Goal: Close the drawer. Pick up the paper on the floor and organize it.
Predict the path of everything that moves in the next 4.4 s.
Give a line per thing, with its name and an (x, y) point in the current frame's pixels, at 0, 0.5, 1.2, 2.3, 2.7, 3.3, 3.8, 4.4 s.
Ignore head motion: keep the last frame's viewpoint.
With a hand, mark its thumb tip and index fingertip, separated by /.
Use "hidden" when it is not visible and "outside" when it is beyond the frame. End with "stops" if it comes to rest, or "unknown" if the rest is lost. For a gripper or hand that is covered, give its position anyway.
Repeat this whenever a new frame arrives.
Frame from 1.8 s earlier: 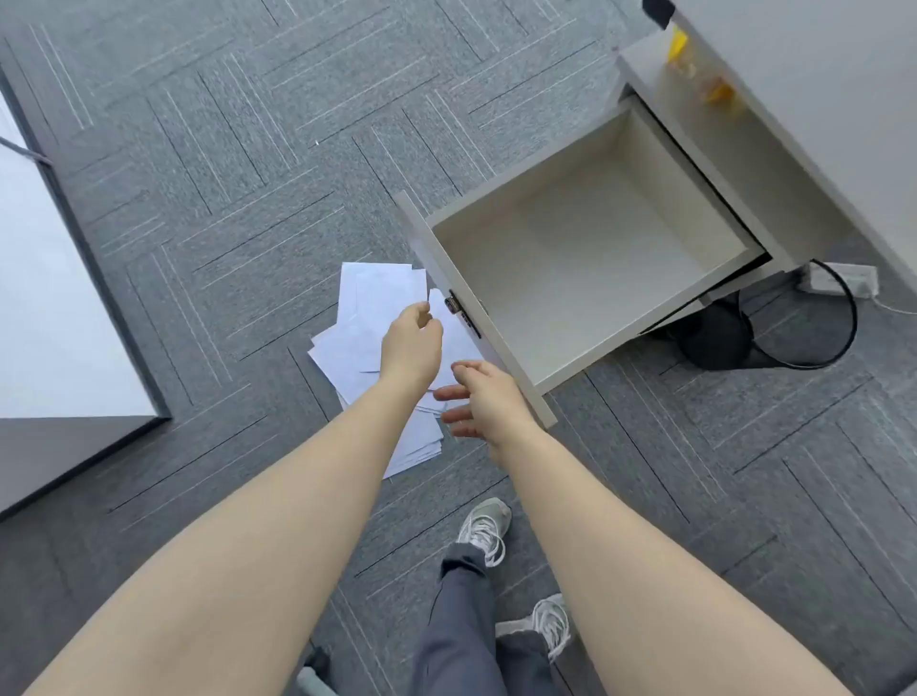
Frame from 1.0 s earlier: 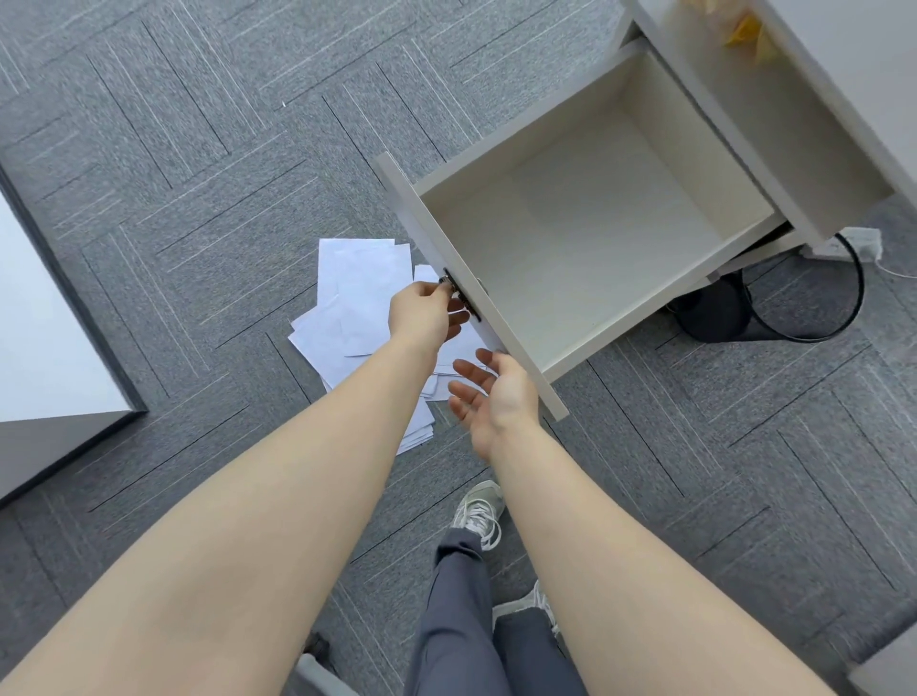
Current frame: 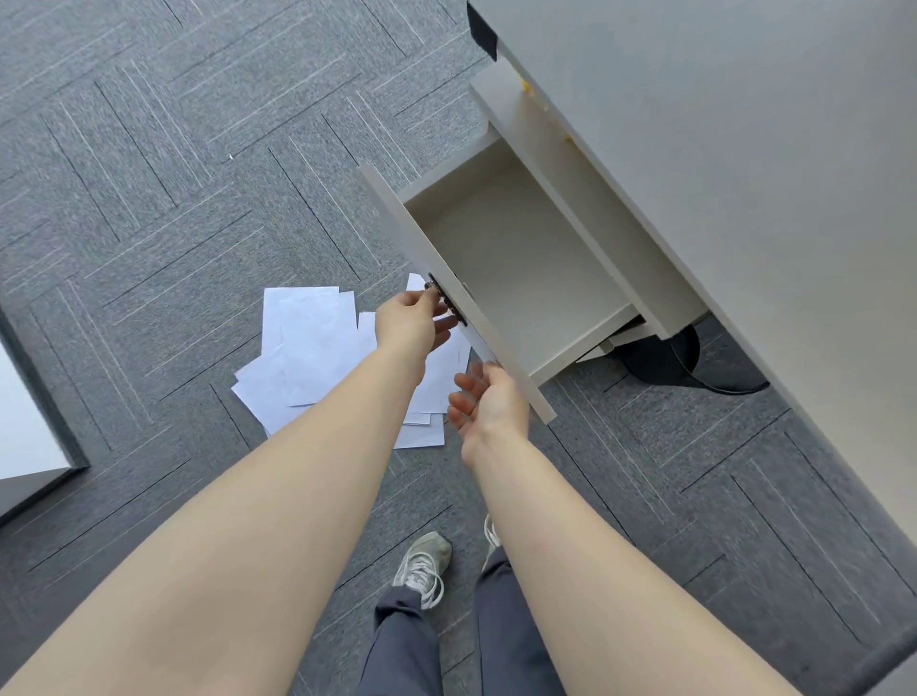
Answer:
grey wooden drawer: (502, 273) (526, 251) (533, 241) (546, 245) stops
small metal drawer lock key: (431, 287) (496, 243) (533, 217) (532, 219) (535, 217) (531, 219) (531, 219) hidden
left hand: (432, 291)/(440, 299) (495, 249)/(500, 255) (532, 225)/(538, 231) (519, 235)/(517, 225) (516, 231)/(517, 230) (510, 242)/(497, 231) (318, 368)/(330, 369) (267, 464)/(273, 465)
right hand: (479, 368)/(465, 370) (549, 319)/(532, 320) (585, 295)/(568, 293) (576, 305)/(564, 299) (572, 300)/(560, 296) (551, 297)/(539, 293) (343, 358)/(334, 348) (314, 427)/(310, 421)

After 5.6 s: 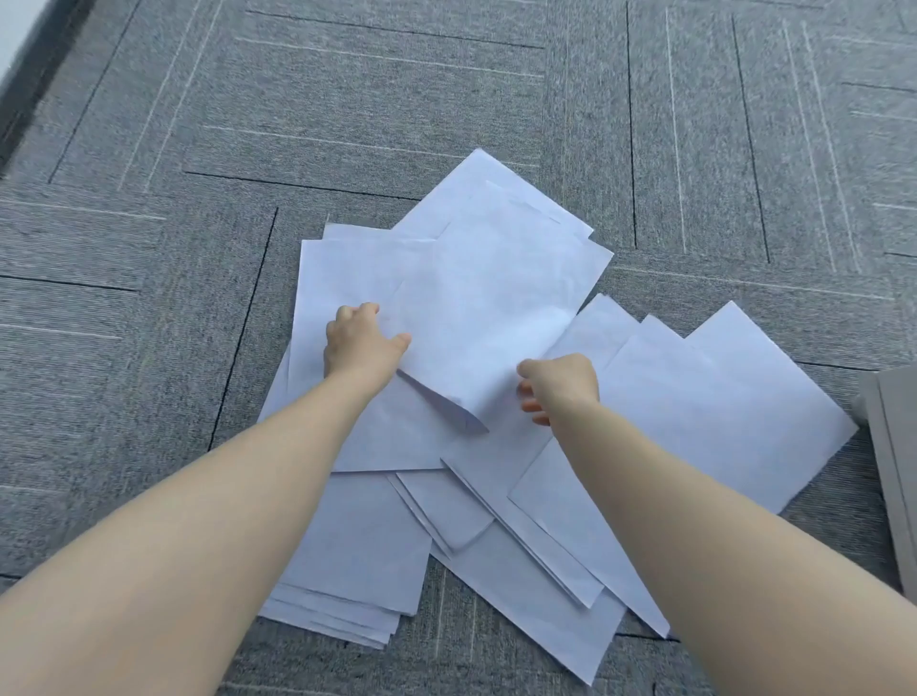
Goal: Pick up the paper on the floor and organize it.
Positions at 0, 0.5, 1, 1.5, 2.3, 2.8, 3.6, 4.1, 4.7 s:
white paper sheets, main stack: (494, 304) (500, 331) (593, 425) (597, 436) (558, 412) (598, 449) (495, 379) (472, 376) (462, 383)
few overlapping white sheets: (602, 459) (602, 459) (602, 459) (612, 570) (681, 470) (692, 482) hidden hidden hidden
single white paper sheet: (738, 413) (738, 413) (738, 413) (738, 413) (738, 413) (738, 413) (709, 440) (680, 396) (762, 179)
left hand: (404, 330)/(373, 309) (432, 366)/(405, 349) (493, 381)/(479, 354) (548, 420)/(525, 430) (505, 434)/(511, 405) (550, 457)/(566, 432) (461, 392)/(464, 373) (445, 390)/(441, 369) (423, 393)/(417, 371)
right hand: (525, 374)/(529, 383) (537, 377)/(542, 380) (658, 482)/(654, 489) (671, 510)/(672, 507) (684, 475)/(741, 481) (717, 490)/(729, 509) (715, 490)/(778, 527) (733, 435)/(719, 430) (818, 269)/(794, 297)

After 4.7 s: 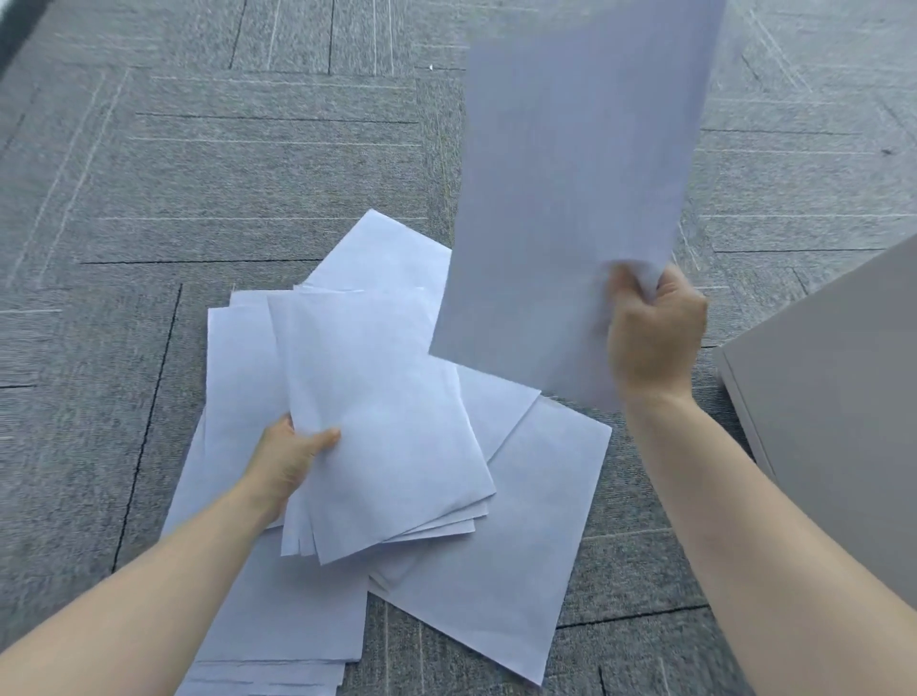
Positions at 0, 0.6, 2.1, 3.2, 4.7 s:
white paper sheets, main stack: (384, 419) (396, 426) (288, 449) (305, 451) (331, 436)
single white paper sheet: (573, 208) (402, 413) hidden hidden hidden
thin bunch of white sheets: (516, 495) (516, 495) (454, 451) (472, 452) (529, 379)
left hand: (341, 433)/(335, 414) (359, 427)/(359, 426) (240, 474)/(237, 457) (253, 475)/(247, 454) (290, 456)/(288, 437)
right hand: (618, 269)/(607, 293) (462, 415)/(449, 415) (472, 436)/(493, 437) (507, 428)/(507, 416) (610, 344)/(600, 348)

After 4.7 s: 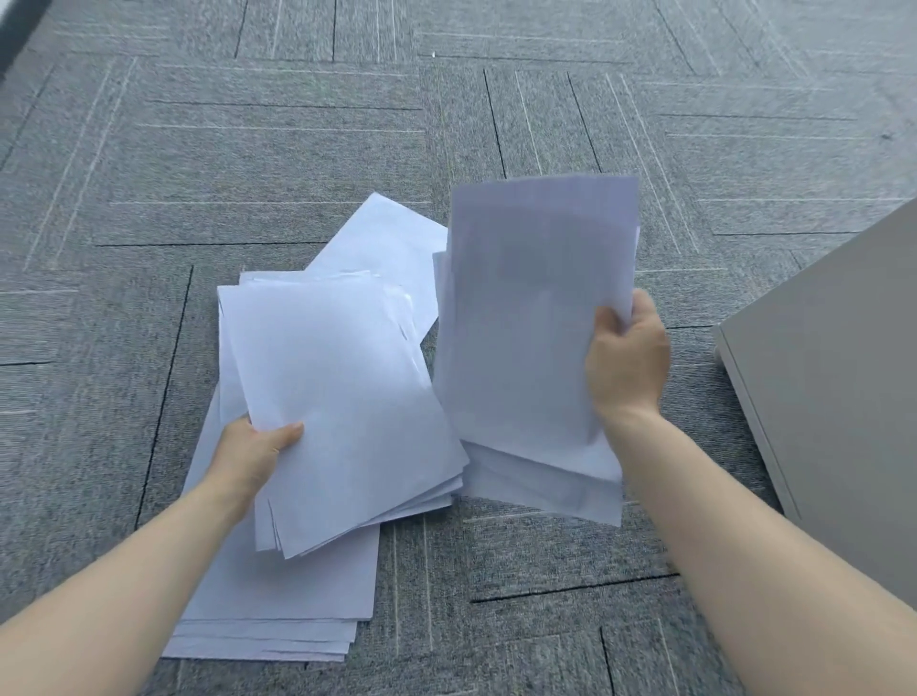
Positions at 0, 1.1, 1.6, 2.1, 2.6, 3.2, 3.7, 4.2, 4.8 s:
white paper sheets, main stack: (341, 409) (392, 422) (408, 397) (446, 428) (504, 431) (501, 431) (501, 431) (499, 429) (495, 451)
thin bunch of white sheets: (533, 344) (403, 393) (412, 368) hidden hidden hidden hidden hidden hidden
loose bunch of white sheets: hidden (228, 351) (228, 351) (228, 351) (295, 367) (300, 374) (304, 374) (232, 338) (336, 302)
left hand: (302, 427)/(299, 410) (358, 443)/(355, 422) (350, 427)/(363, 409) (334, 424)/(335, 416) (289, 425)/(222, 421) (263, 430)/(239, 429) (268, 423)/(238, 413) (206, 390)/(195, 387) (331, 375)/(336, 358)
right hand: (610, 314)/(601, 318) (462, 369)/(455, 370) (457, 364)/(462, 364) (496, 402)/(486, 383) (549, 415)/(548, 397) (545, 416)/(545, 400) (546, 416)/(543, 401) (544, 410)/(542, 393) (527, 423)/(522, 405)

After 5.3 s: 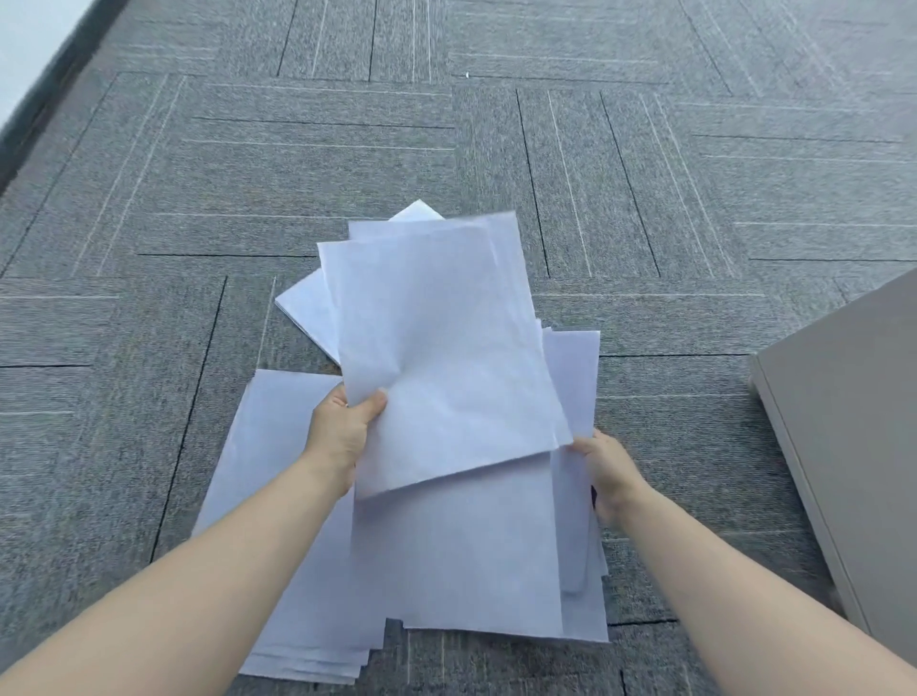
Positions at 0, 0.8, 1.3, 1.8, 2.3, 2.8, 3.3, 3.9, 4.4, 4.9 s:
white paper sheets, main stack: (552, 495) (499, 482) (483, 462) (477, 461) (490, 464) (487, 466) (471, 466) (490, 469) (462, 471) (481, 442)
loose bunch of white sheets: (441, 359) (450, 385) (458, 410) (457, 443) hidden hidden hidden hidden hidden hidden
fanned bunch of white sheets: (287, 524) (287, 524) (287, 524) (287, 524) (295, 518) (299, 520) (215, 467) (361, 465) (443, 461) hidden
neat bunch of white sheets: (315, 299) (315, 299) (315, 299) (315, 299) (315, 299) (315, 299) (315, 299) (315, 299) (315, 299) (366, 282)
left hand: (386, 395)/(386, 381) (390, 423)/(386, 386) (391, 440)/(393, 444) (409, 455)/(405, 448) (280, 452)/(199, 455) (265, 463)/(239, 463) (160, 425)/(157, 406) (323, 422)/(317, 403) (385, 421)/(381, 437) (356, 384)/(353, 364)
right hand: (557, 439)/(544, 430) (535, 453)/(533, 431) (552, 409)/(535, 422) (529, 458)/(526, 440) (553, 462)/(551, 449) (549, 461)/(549, 448) (535, 461)/(533, 449) (526, 461)/(523, 448) (513, 450)/(515, 436) (539, 449)/(539, 431)

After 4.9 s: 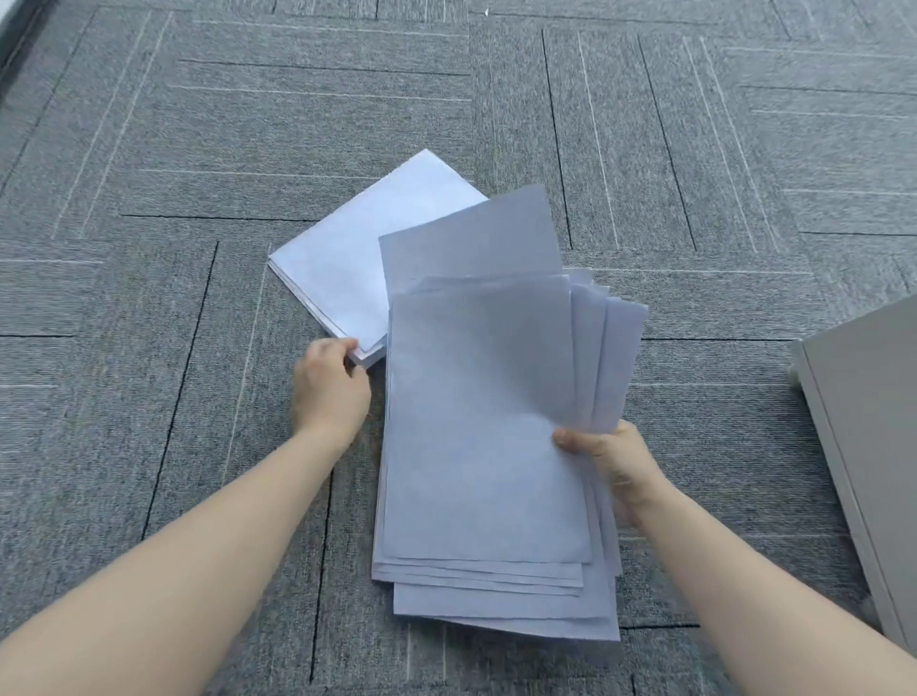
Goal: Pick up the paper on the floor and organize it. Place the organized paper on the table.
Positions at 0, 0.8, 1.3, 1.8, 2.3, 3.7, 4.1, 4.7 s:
white paper sheets, main stack: (490, 431) (535, 431) (538, 424) (532, 428) (523, 413) (512, 256) hidden hidden
neat bunch of white sheets: (365, 251) (402, 239) (397, 227) (499, 328) (524, 385) hidden hidden hidden
left hand: (355, 364)/(353, 342) (365, 339)/(380, 298) (356, 298)/(350, 323) (482, 418)/(475, 430) (522, 519)/(524, 507) (410, 314)/(397, 272) unknown
right hand: (553, 441)/(553, 421) (596, 452)/(594, 436) (596, 441)/(595, 432) (578, 429)/(581, 420) (583, 405)/(580, 408) (614, 345)/(622, 318) unknown

